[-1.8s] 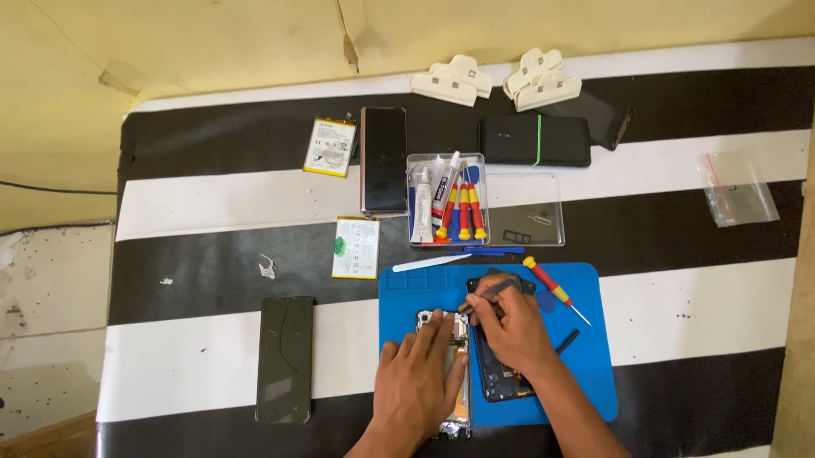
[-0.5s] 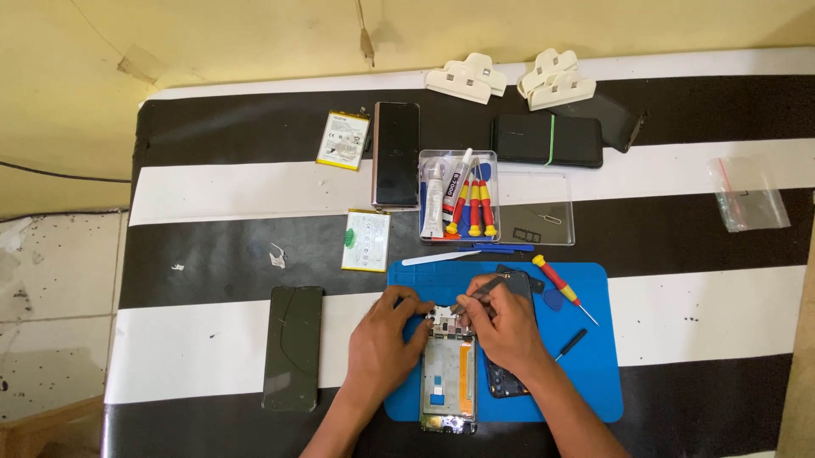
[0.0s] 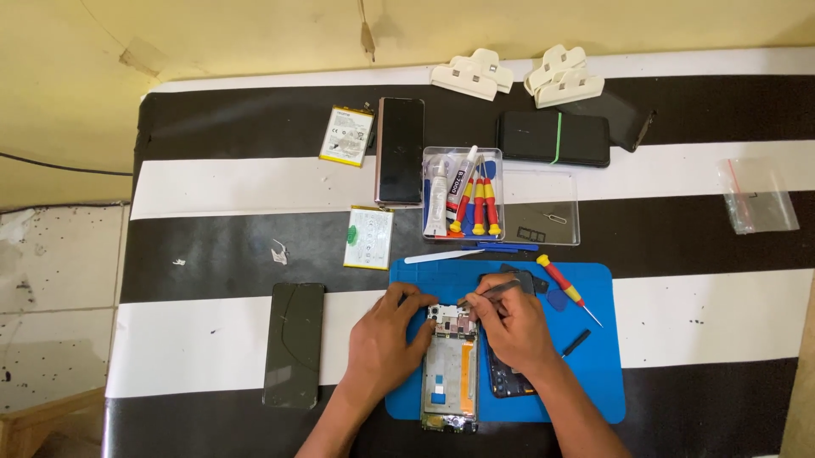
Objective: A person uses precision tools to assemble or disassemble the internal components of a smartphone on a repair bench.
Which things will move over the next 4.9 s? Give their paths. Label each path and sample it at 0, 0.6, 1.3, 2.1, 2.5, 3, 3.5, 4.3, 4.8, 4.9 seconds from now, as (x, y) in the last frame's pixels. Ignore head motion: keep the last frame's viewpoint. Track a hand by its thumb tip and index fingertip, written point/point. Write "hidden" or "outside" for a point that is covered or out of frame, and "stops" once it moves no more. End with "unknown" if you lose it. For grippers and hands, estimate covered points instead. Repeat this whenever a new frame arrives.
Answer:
dark metal tweezers: (490, 293) (489, 293) (492, 293) (481, 297) (479, 297) (487, 295) (509, 289) stops
left hand: (433, 320)/(432, 300) (436, 319)/(433, 302) (434, 316)/(433, 304) (436, 335)/(442, 314) (473, 360)/(452, 318) (476, 362)/(453, 318) (469, 353)/(456, 314) (475, 344)/(463, 307) (466, 339)/(462, 307) (468, 340)/(463, 308)
right hand: (472, 301)/(476, 294) (471, 304)/(475, 293) (472, 305)/(476, 294) (461, 304)/(461, 301) (459, 303)/(459, 303) (467, 298)/(468, 300) (488, 295)/(493, 291) (495, 292)/(500, 287) (488, 295)/(494, 290) (487, 295)/(494, 290)

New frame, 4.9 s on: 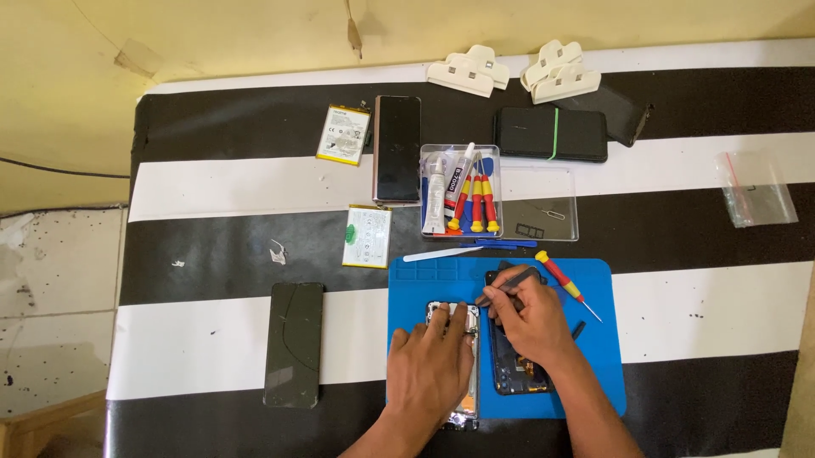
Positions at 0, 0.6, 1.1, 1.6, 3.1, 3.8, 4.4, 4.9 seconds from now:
dark metal tweezers: (508, 285) (508, 288) (505, 292) (505, 293) (511, 288) (514, 290) (524, 292) (516, 300)
right hand: (487, 293)/(493, 288) (489, 296)/(495, 292) (489, 298)/(492, 295) (489, 297)/(493, 296) (490, 295)/(496, 293) (491, 295)/(497, 294) (497, 296)/(505, 300) (490, 307)/(491, 306)

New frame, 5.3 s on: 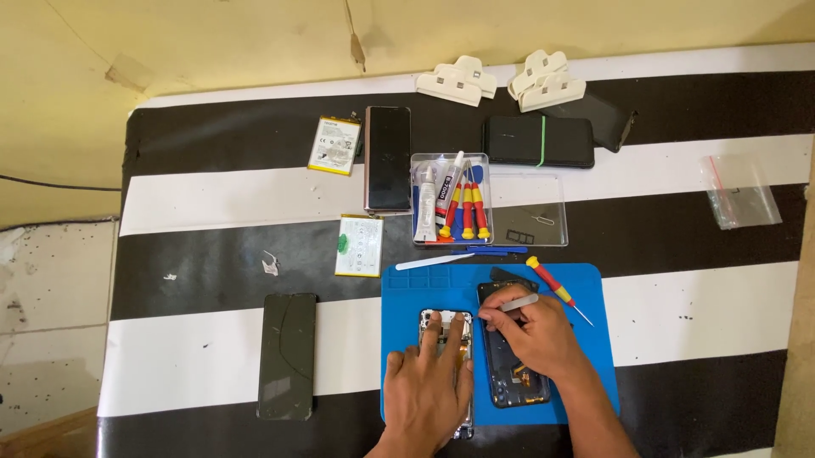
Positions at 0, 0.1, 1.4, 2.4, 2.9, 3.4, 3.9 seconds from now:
left hand: (471, 360)/(458, 318) (471, 359)/(459, 317) (464, 355)/(461, 318) (463, 358)/(451, 320) (460, 350)/(453, 321) (458, 352)/(454, 321) (453, 350)/(454, 320)

